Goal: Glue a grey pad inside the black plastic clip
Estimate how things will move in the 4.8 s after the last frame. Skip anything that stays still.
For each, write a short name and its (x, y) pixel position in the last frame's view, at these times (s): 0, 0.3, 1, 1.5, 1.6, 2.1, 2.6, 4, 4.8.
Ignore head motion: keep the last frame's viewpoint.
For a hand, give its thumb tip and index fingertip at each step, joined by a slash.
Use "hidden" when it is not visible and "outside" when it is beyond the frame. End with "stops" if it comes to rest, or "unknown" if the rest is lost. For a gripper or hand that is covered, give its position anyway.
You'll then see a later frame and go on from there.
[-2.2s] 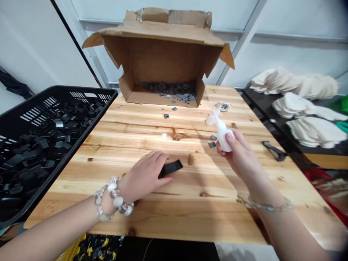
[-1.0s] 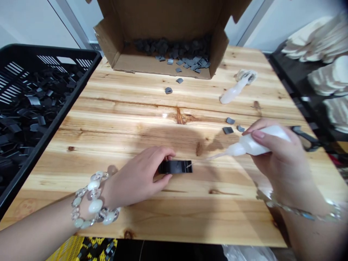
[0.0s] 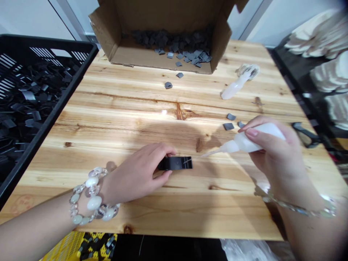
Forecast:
white glue bottle: (255, 138) (255, 138) (256, 139) (266, 141) (266, 141) (267, 144) (264, 145) (250, 139) (254, 141)
right hand: (242, 132)/(246, 131) (243, 132)/(246, 131) (244, 132)/(247, 131) (250, 134)/(255, 131) (249, 134)/(254, 132) (248, 138)/(256, 137) (245, 138)/(251, 137) (239, 131)/(244, 133) (242, 133)/(248, 134)

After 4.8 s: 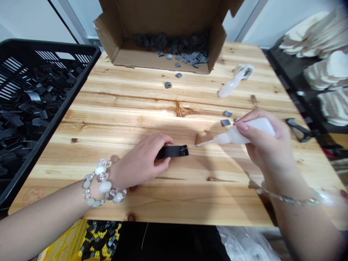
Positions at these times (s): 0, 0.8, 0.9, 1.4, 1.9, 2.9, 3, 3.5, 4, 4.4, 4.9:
black plastic clip: (173, 152) (172, 150) (172, 150) (170, 150) (166, 148) (167, 143) (169, 147) (170, 148) (167, 146) (165, 145) (167, 150)
white glue bottle: (246, 132) (249, 125) (247, 118) (207, 122) (201, 117) stops
small grey pad: (178, 75) (178, 75) (178, 75) (178, 75) (178, 75) (244, 83) (252, 96) (185, 146) (183, 157) (180, 161) (179, 159)
left hand: (168, 157)/(174, 146) (167, 156)/(172, 145) (168, 156)/(171, 143) (171, 157)/(170, 146) (163, 154)/(163, 150) (168, 157)/(172, 141) (170, 163)/(176, 148) (176, 162)/(179, 142) (173, 159)/(176, 145) (173, 158)/(174, 143) (172, 160)/(172, 149)
right hand: (235, 126)/(241, 127) (248, 114)/(248, 120) (256, 109)/(250, 118) (204, 128)/(206, 120) (213, 99)/(209, 99) (249, 76)/(251, 76) (263, 92)/(267, 88) (189, 147)/(191, 144) (196, 160)/(189, 166) (193, 166)/(183, 171) (180, 166)/(179, 158)

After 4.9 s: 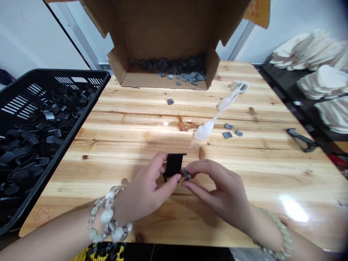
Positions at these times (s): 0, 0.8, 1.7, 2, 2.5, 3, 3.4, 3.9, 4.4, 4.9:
black plastic clip: (173, 166) (181, 174) (182, 177) (182, 177) (183, 178) (183, 180) (183, 180) (188, 196) (188, 196) (186, 185)
small grey pad: (185, 174) (195, 160) (184, 167) (184, 168) (185, 169) (186, 171) (186, 171) (191, 182) (191, 183) (189, 174)
left hand: (179, 177)/(178, 164) (187, 186)/(188, 174) (189, 188)/(190, 176) (189, 188)/(190, 177) (187, 190)/(189, 178) (188, 192)/(188, 180) (187, 192)/(187, 181) (191, 209)/(193, 194) (192, 208)/(194, 195) (192, 198)/(198, 184)
right hand: (187, 182)/(186, 175) (197, 160)/(199, 155) (190, 167)/(192, 170) (190, 167)/(191, 169) (187, 169)/(189, 161) (188, 170)/(188, 168) (186, 171)/(186, 165) (183, 185)/(187, 198) (183, 186)/(187, 200) (200, 168)/(201, 185)

